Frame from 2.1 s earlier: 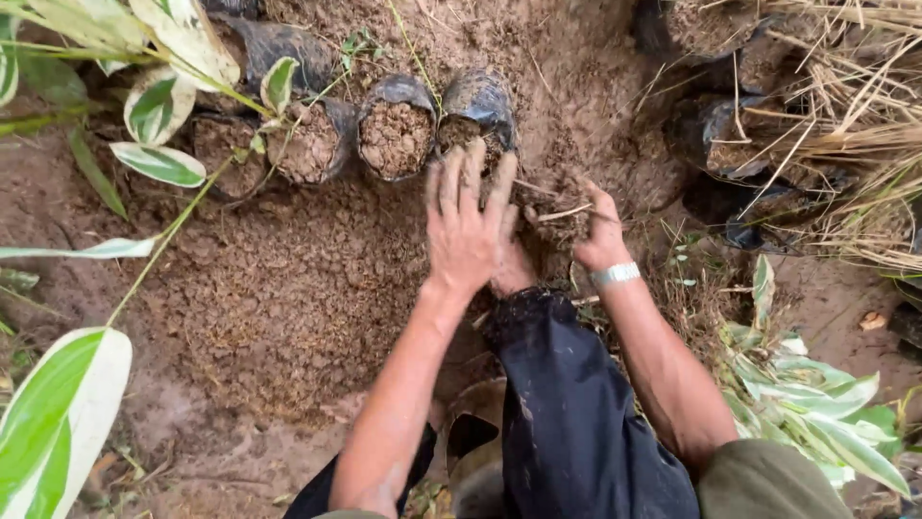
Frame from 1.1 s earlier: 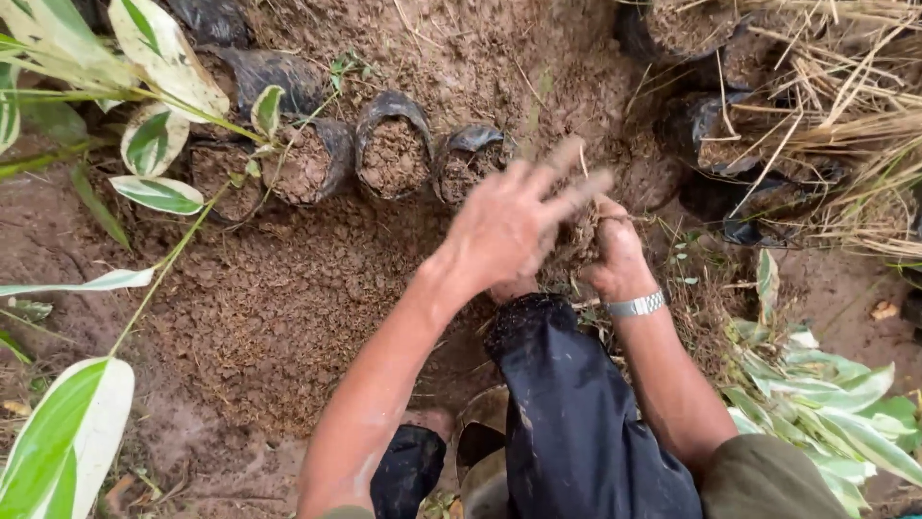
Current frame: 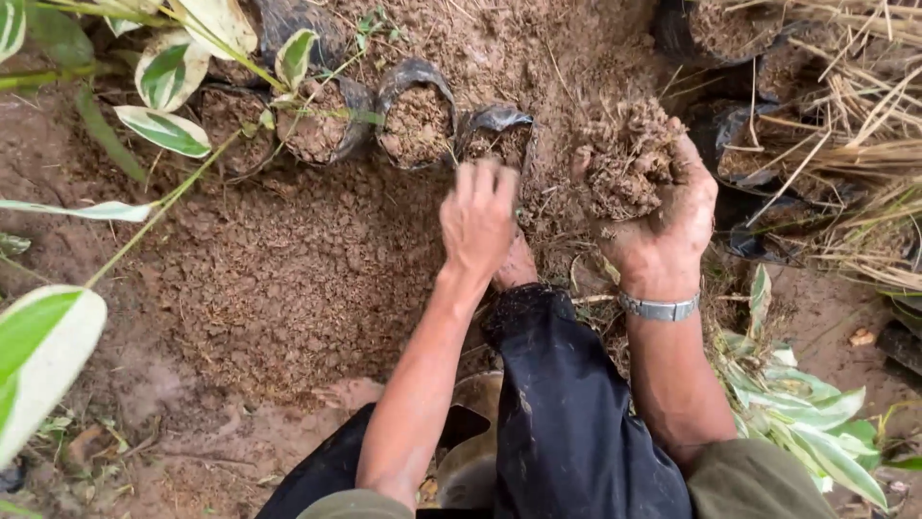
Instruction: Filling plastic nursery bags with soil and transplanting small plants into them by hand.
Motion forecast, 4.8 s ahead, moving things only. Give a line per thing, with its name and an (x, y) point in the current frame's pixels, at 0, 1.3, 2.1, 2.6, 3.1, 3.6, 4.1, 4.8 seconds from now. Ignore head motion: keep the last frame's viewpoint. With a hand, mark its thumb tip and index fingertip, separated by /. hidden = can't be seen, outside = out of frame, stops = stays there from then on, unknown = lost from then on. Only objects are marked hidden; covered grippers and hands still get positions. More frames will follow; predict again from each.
black plastic nursery bag of soil: (497, 143) (483, 135) (499, 138) (498, 139) (494, 127) (474, 154) stops
clump of muddy soil with roots: (628, 159) (496, 163) hidden hidden hidden hidden hidden hidden
left hand: (516, 185)/(508, 175) (453, 161)/(450, 142) (459, 162)/(461, 147) (467, 164)/(462, 145) (475, 153)/(456, 118) (262, 330)/(251, 341) (357, 287)/(335, 275) (323, 265)/(310, 239)
right hand: (678, 120)/(647, 116) (565, 147)/(509, 145) (519, 159)/(527, 122) (528, 147)/(530, 131) (494, 129)/(512, 99) (398, 247)/(384, 237) (344, 255)/(347, 253) (371, 211)/(362, 223)

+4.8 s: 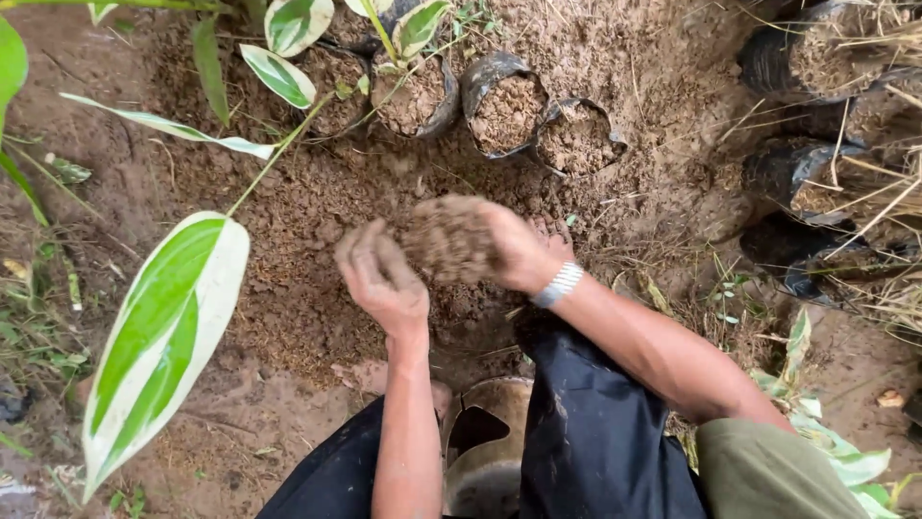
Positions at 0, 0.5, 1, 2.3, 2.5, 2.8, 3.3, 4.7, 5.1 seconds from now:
black plastic nursery bag of soil: (579, 137) (579, 137) (579, 137) (575, 151) (572, 157) (575, 155) (577, 148) (548, 154) (548, 155)
left hand: (386, 245)/(378, 217) (607, 198)/(541, 117) (609, 186)/(561, 112) (547, 162)/(529, 186) (549, 176)/(528, 188) (541, 179)/(525, 178) (550, 177)/(522, 192) (533, 188)/(496, 184) (520, 198)/(494, 183)
right hand: (443, 198)/(426, 210) (629, 115)/(611, 112) (600, 151)/(600, 142) (602, 153)/(609, 162) (601, 164)/(605, 170) (613, 159)/(609, 166) (620, 176)/(614, 180) (596, 125)/(614, 134) (733, 66)/(854, 108)

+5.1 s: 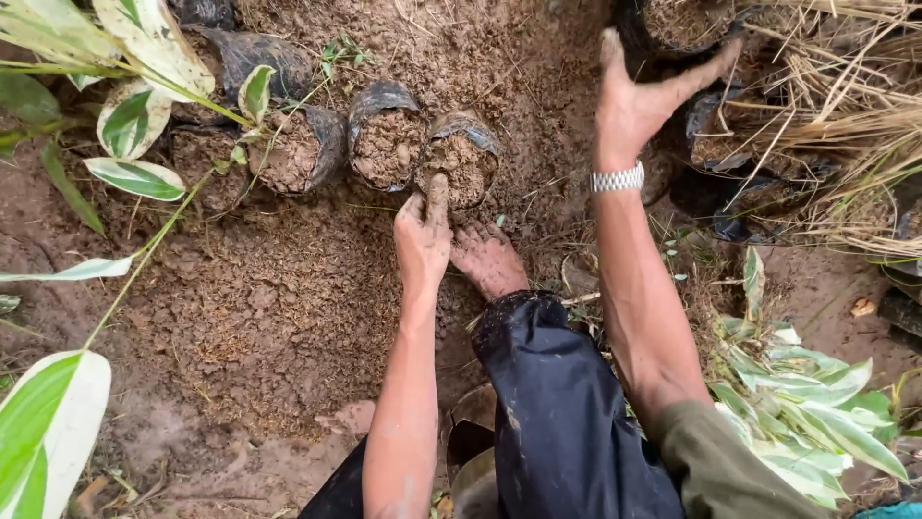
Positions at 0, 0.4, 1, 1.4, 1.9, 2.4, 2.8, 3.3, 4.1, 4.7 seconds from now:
black plastic nursery bag of soil: (461, 159) (456, 165) (460, 169) (467, 163) (474, 76) (464, 69) stops
black plastic nursery bag of soil: (677, 29) (688, 26) (681, 23) (668, 51) (582, 137) (571, 116) (560, 130) (497, 156) (499, 163) (496, 164)
clump of long dry stalks: hidden hidden (742, 27) (715, 37) (628, 87) (613, 73) (604, 97) (555, 111) (556, 164) (611, 134)
left hand: (444, 208)/(419, 198) (421, 225)/(416, 211) (519, 204)/(411, 194) (512, 177)/(418, 182) (522, 100)/(425, 73) (484, 142)/(456, 126) (546, 193)/(514, 104) (516, 231)/(457, 152) (488, 183)/(500, 152) (483, 184)/(489, 153)
right hand: (613, 28)/(737, 41) outside/(742, 30) (629, 9)/(746, 13) (627, 68)/(716, 77) (551, 159)/(596, 118) (529, 166)/(620, 87) (535, 181)/(603, 105) (533, 176)/(542, 138) (522, 172)/(522, 155) (561, 149)/(559, 129)

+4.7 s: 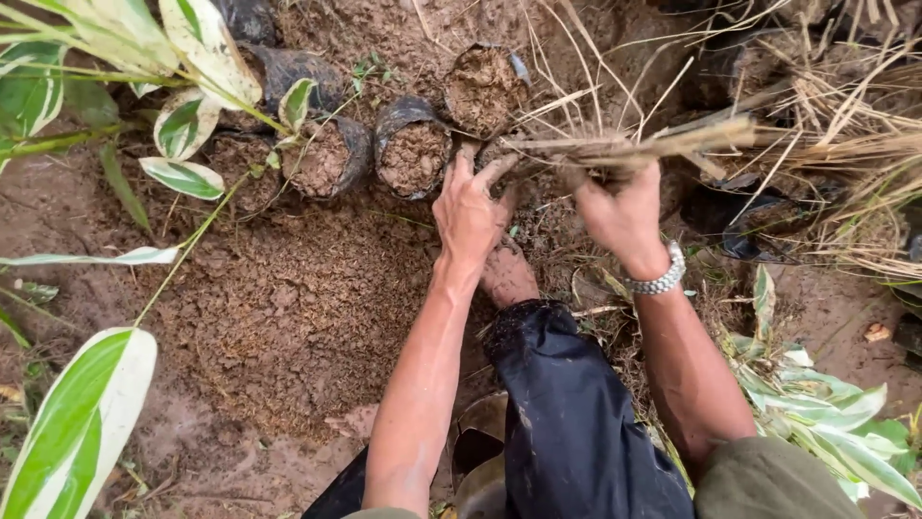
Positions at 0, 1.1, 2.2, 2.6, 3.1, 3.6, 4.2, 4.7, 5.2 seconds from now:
black plastic nursery bag of soil: (516, 173) (519, 167) (486, 175) (505, 185) (489, 183) (464, 184) stops
left hand: (501, 192)/(509, 164) (504, 195)/(485, 160) (432, 201)/(439, 195) (470, 197)/(457, 164) (462, 201)/(450, 196) (366, 253)/(362, 248) (375, 275)/(366, 257) (407, 233)/(390, 211) (494, 221)/(450, 170)
right hand: (578, 161)/(577, 141) (539, 184)/(549, 208) (551, 139)/(528, 128) (548, 152)/(512, 129) (529, 179)/(529, 175) (507, 228)/(500, 226) (381, 227)/(386, 231) (483, 171)/(463, 188) (511, 158)/(490, 172)

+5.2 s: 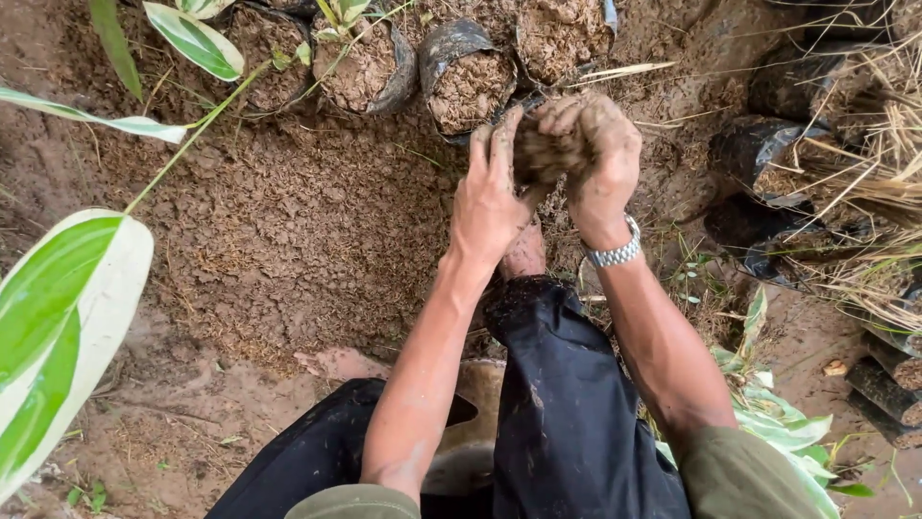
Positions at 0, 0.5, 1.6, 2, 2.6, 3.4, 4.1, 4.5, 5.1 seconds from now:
black plastic nursery bag of soil: (539, 137) (537, 128) (546, 134) (558, 124) (549, 125) stops
small tuft of dry stalks: hidden hidden hidden hidden hidden (683, 102) (654, 120) (786, 65) hidden
left hand: (539, 185)/(511, 116) (521, 193)/(523, 115) (519, 143)/(546, 125) (536, 127)/(552, 111) (407, 209)/(395, 196) (609, 205)/(609, 136) (572, 213)/(608, 120) (570, 204)/(606, 125) (569, 208)/(598, 126)
right hand: (597, 117)/(565, 128) (555, 144)/(542, 135) (573, 156)/(572, 181) (610, 123)/(613, 121) outside (610, 168)/(709, 110) (645, 159)/(650, 144) (731, 145)/(793, 103) (623, 171)/(628, 160)

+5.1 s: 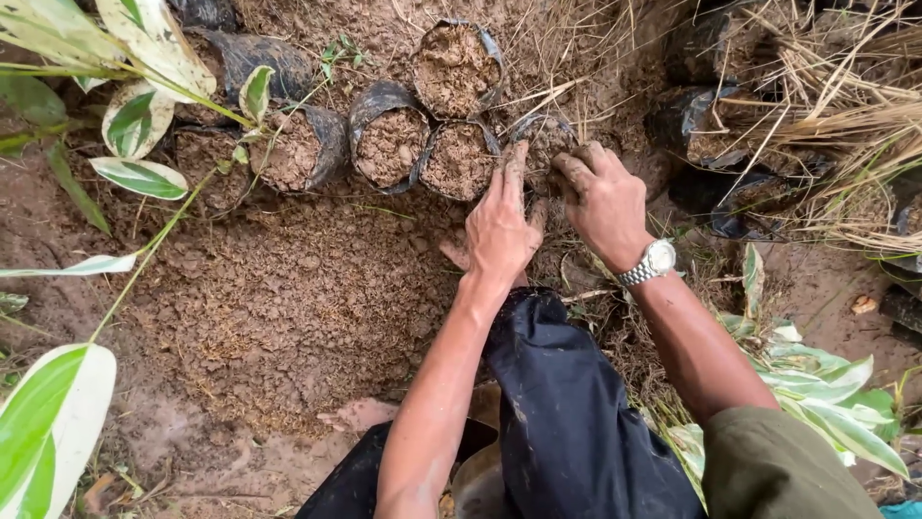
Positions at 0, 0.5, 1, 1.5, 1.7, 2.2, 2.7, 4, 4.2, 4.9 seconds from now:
black plastic nursery bag of soil: (545, 151) (547, 153) (546, 153) (547, 152) (555, 150) (562, 163) (570, 168) (540, 140) (542, 150) (561, 153)
left hand: (517, 224)/(516, 145) (518, 219)/(519, 145) (542, 199)/(529, 135) (560, 183)/(575, 145) (566, 197)/(567, 142) (552, 194)/(540, 195) (534, 198)/(528, 186) (537, 181)/(531, 197) (523, 197)/(521, 203) (355, 296)/(341, 294)
right hand: (557, 176)/(559, 165) (650, 82)/(647, 77) (596, 118)/(579, 93) (728, 212)/(742, 201) (597, 194)/(603, 191) (609, 201)/(608, 205) (616, 185)/(612, 193) (555, 161)/(558, 158) (558, 168)/(552, 164) (342, 269)/(369, 267)

